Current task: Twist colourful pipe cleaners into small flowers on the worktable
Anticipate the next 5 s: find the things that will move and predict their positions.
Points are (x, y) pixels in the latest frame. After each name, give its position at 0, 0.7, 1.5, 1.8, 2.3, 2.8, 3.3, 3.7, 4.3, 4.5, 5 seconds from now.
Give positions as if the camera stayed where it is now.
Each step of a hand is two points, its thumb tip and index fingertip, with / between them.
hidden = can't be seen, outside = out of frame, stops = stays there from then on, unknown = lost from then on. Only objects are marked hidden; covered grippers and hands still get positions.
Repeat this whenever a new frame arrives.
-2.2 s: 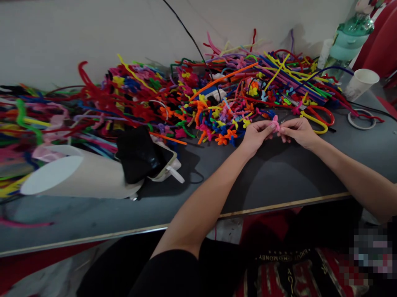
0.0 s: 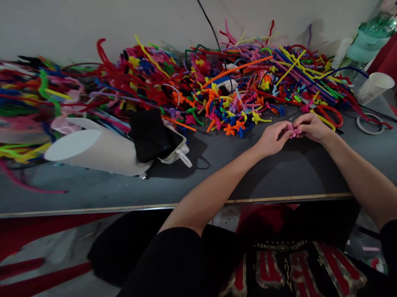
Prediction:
pink pipe cleaner flower: (296, 131) (293, 137) (282, 125) (284, 119) (283, 118) (288, 123) (285, 119) stops
left hand: (297, 130)/(292, 135) (299, 137)/(291, 141) (283, 117)/(279, 117) (287, 121)/(285, 121) (286, 120)/(284, 118) (290, 122)/(285, 124) (284, 118)/(283, 119) (282, 122)/(284, 117) (289, 125)/(287, 119) stops
right hand: (295, 129)/(293, 128) (295, 140)/(295, 136) (283, 126)/(284, 123) (283, 122)/(287, 121) (283, 124)/(285, 122) (286, 127)/(287, 127) (283, 125)/(286, 125) stops

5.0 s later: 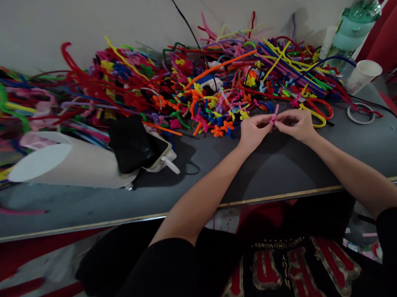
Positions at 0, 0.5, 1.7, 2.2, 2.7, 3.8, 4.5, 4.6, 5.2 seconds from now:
left hand: (277, 123)/(276, 116) (271, 113)/(270, 112) (277, 124)/(279, 124) (276, 114)/(274, 117) (277, 121)/(277, 117) (286, 126)/(283, 121) (273, 123)/(276, 122) (270, 125)/(274, 125) (276, 129)/(272, 135)
right hand: (274, 124)/(274, 120) (273, 117)/(274, 119) (274, 127)/(275, 121) (274, 121)/(275, 128) (280, 118)/(280, 126) (282, 124)/(282, 133) (278, 121)/(274, 117) (274, 129)/(271, 119) (275, 123)/(273, 120)

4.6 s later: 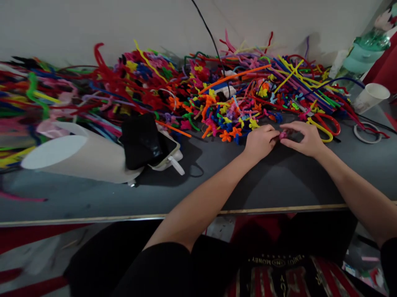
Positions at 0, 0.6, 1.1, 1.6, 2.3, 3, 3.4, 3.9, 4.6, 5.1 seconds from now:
left hand: (277, 137)/(281, 137) (283, 141)/(278, 147) (282, 138)/(279, 141) (280, 133)/(281, 130) (283, 135)/(284, 131) (281, 135)/(282, 134) (286, 137)/(284, 139) (280, 127)/(280, 129) (282, 134)/(280, 132) (283, 137)/(280, 137)
right hand: (282, 142)/(280, 133) (283, 136)/(282, 133) (290, 132)/(282, 127) (288, 133)/(283, 131) (286, 131)/(284, 130) (286, 135)/(282, 134) (287, 138)/(284, 139) (284, 129)/(282, 126) (285, 133)/(284, 129) (286, 134)/(282, 132)

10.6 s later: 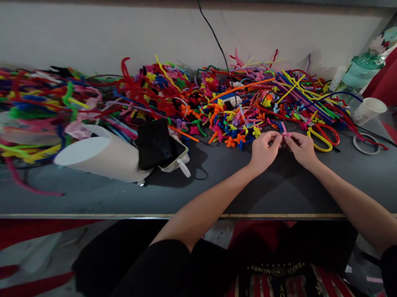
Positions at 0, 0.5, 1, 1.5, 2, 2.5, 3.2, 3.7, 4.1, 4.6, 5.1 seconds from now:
pink pipe cleaner flower: (285, 134) (285, 136) (284, 138) (280, 140) (283, 137) (284, 140) (282, 137) (282, 139) (282, 137) (286, 136) (283, 140)
right hand: (283, 136)/(279, 137) (283, 137)/(281, 142) (284, 141)/(280, 143) (280, 141)/(279, 148) (286, 136)/(285, 135) (285, 140)/(282, 143) (283, 137)/(282, 137) (283, 140)/(281, 142) (288, 135)/(286, 134) (283, 139)/(284, 142) (282, 143)/(282, 147)

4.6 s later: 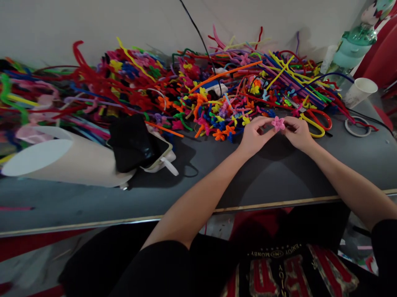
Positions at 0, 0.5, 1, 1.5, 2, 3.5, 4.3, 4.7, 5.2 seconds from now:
pink pipe cleaner flower: (279, 124) (275, 129) (274, 131) (271, 128) (273, 130) (277, 123) (276, 128) (280, 127) (276, 127)
left hand: (278, 127)/(277, 123) (278, 129)/(275, 130) (277, 128)/(274, 131) (268, 126)/(270, 129) (270, 132)/(273, 133) (274, 125)/(276, 124) (276, 126)/(276, 128) (277, 126)/(278, 127) (275, 123)/(274, 127)
right hand: (275, 127)/(277, 131) (275, 131)/(275, 135) (272, 133)/(273, 138) (276, 124)/(275, 126) (274, 128)/(273, 130) (277, 120)/(277, 126) (278, 126)/(281, 135) (288, 110)/(282, 125) (277, 126)/(276, 130)

